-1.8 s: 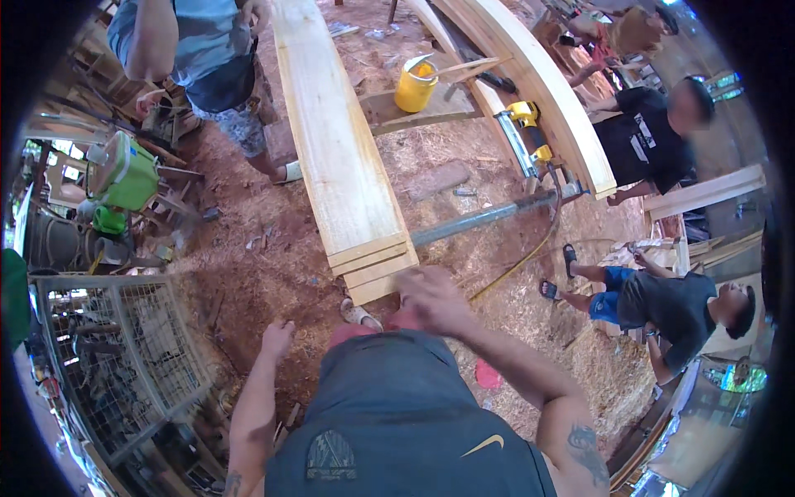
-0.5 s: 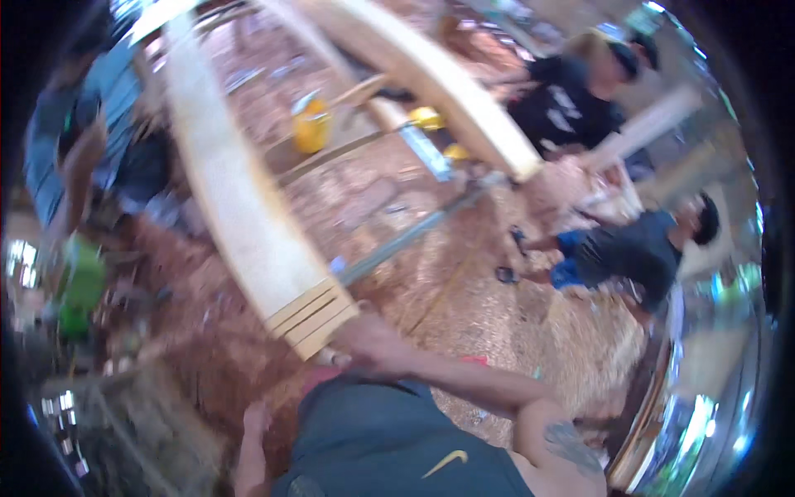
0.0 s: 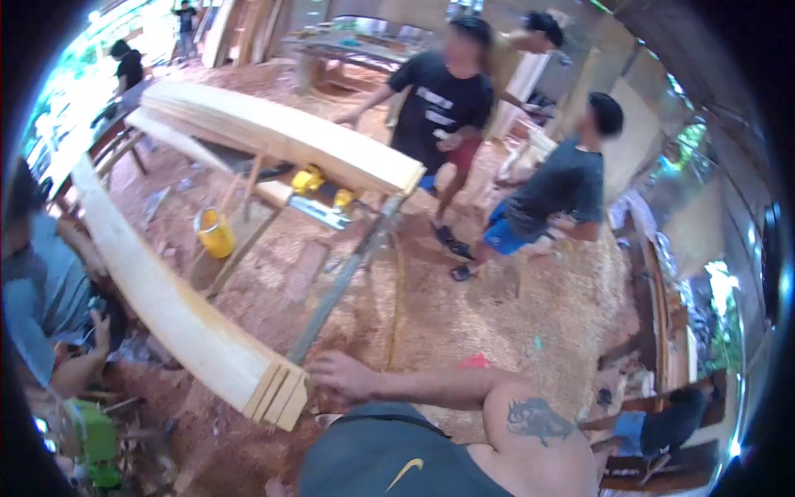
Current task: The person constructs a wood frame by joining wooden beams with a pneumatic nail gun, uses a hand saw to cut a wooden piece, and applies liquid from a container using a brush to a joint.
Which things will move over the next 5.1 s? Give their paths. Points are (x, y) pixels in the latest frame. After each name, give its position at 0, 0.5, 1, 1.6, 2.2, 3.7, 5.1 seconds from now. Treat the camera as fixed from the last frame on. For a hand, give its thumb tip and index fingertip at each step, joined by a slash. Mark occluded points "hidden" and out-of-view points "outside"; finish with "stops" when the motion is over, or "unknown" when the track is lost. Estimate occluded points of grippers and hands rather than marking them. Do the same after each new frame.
long thin wooden strip: (252, 181) (252, 181) (252, 181) (252, 181) (254, 129) (125, 187) (190, 324)
left hand: (282, 472)/(283, 475) (278, 466)/(279, 464) (255, 449)/(252, 446) (308, 487)/(313, 486) (302, 488)/(305, 486) (227, 400)/(232, 392) (263, 429)/(271, 429)
right hand: (327, 384)/(314, 371) (344, 302)/(339, 297) (316, 298)/(312, 298) (256, 169)/(262, 166) (253, 117)/(255, 124) (213, 164)/(193, 174) (249, 240)/(249, 234)

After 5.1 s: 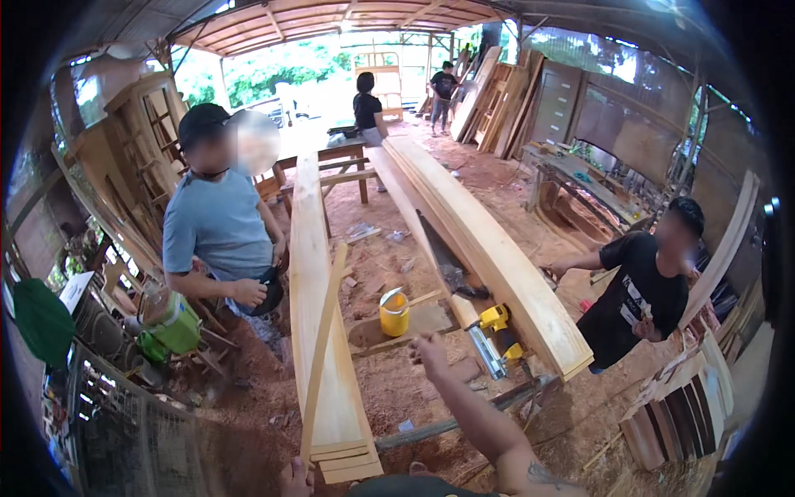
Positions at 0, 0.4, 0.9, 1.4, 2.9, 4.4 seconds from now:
long thin wooden strip: (319, 354) (329, 356) (328, 364) (325, 374) (353, 375) (355, 377)
short wooden glue stick: (420, 299) (420, 299) (414, 289) (411, 293) (461, 293) (454, 309)
left hand: (304, 460)/(310, 465) (304, 461)/(319, 470) (304, 459)/(322, 472) (305, 466)/(322, 478) stops
right hand: (411, 335)/(414, 329) (414, 299)/(422, 293) (406, 285)/(411, 286) (404, 289)/(410, 291) (497, 296)/(487, 287) (488, 308)/(478, 300)

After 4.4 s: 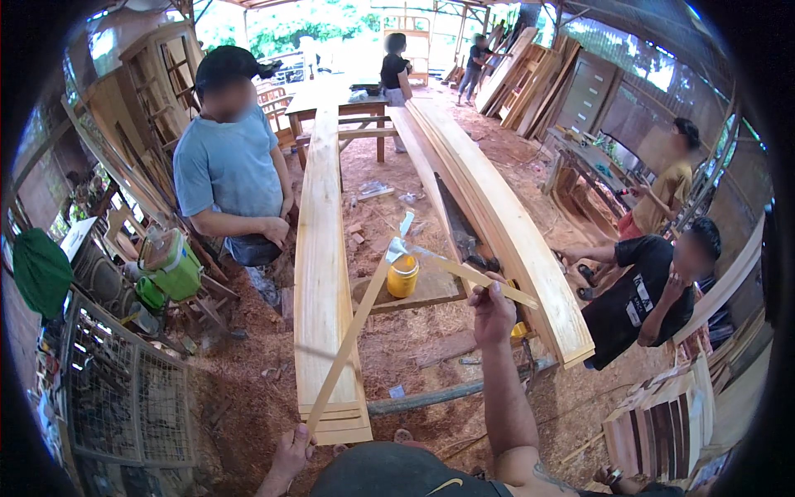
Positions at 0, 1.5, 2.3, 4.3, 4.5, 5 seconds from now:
long thin wooden strip: (352, 335) (354, 332) (353, 331) (335, 362) (342, 369) (347, 374)
short wooden glue stick: (467, 273) (460, 282) (466, 275) (398, 470) (403, 471) (404, 467)
left hand: (300, 421)/(313, 440) (301, 419)/(314, 439) (301, 417)/(314, 437) (264, 406)/(269, 426) (268, 409)/(272, 429) (272, 414)/(277, 433)
right hand: (497, 279)/(488, 270) (493, 290)/(484, 278) (501, 287)/(490, 276) (396, 495)/(401, 483) (400, 495)/(405, 483) (399, 490)/(407, 480)

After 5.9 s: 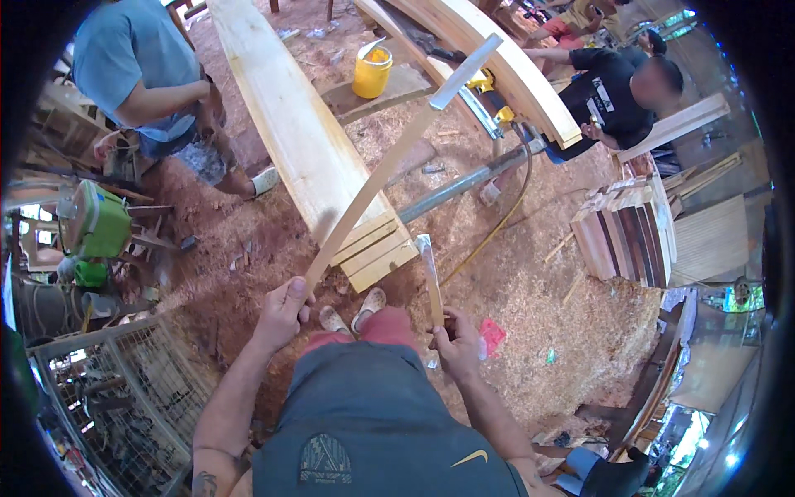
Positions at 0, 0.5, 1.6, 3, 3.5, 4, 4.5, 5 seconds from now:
long thin wooden strip: (375, 181) (396, 153) (406, 181) (407, 189) (408, 193) (406, 192) (404, 198) (401, 200)
short wooden glue stick: (434, 290) (410, 297) (395, 296) (375, 299) (397, 318) (436, 318) (433, 318) (422, 321)
left hand: (298, 273)/(309, 299) (305, 237)/(315, 264) (290, 213)/(287, 242) (293, 220)/(286, 248) (292, 219)/(290, 248) (291, 225)/(289, 254) stops
right hand: (438, 323)/(439, 307) (412, 327)/(417, 307) (378, 315)/(394, 306) (358, 327)/(373, 316) (381, 346)/(396, 335) (439, 333)/(440, 311) (434, 332)/(436, 310) (415, 349)/(425, 328)

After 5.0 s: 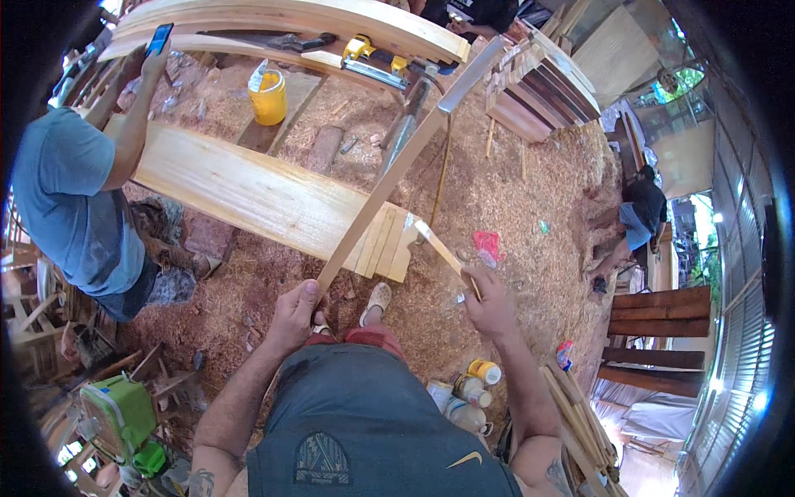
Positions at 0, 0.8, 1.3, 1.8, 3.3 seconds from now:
short wooden glue stick: (458, 267) (476, 283) (510, 261) (473, 195) (460, 200)
right hand: (469, 291)/(465, 270) (495, 280)/(476, 261) (486, 248)/(489, 238) (457, 195)/(460, 192) (431, 205)/(428, 203)

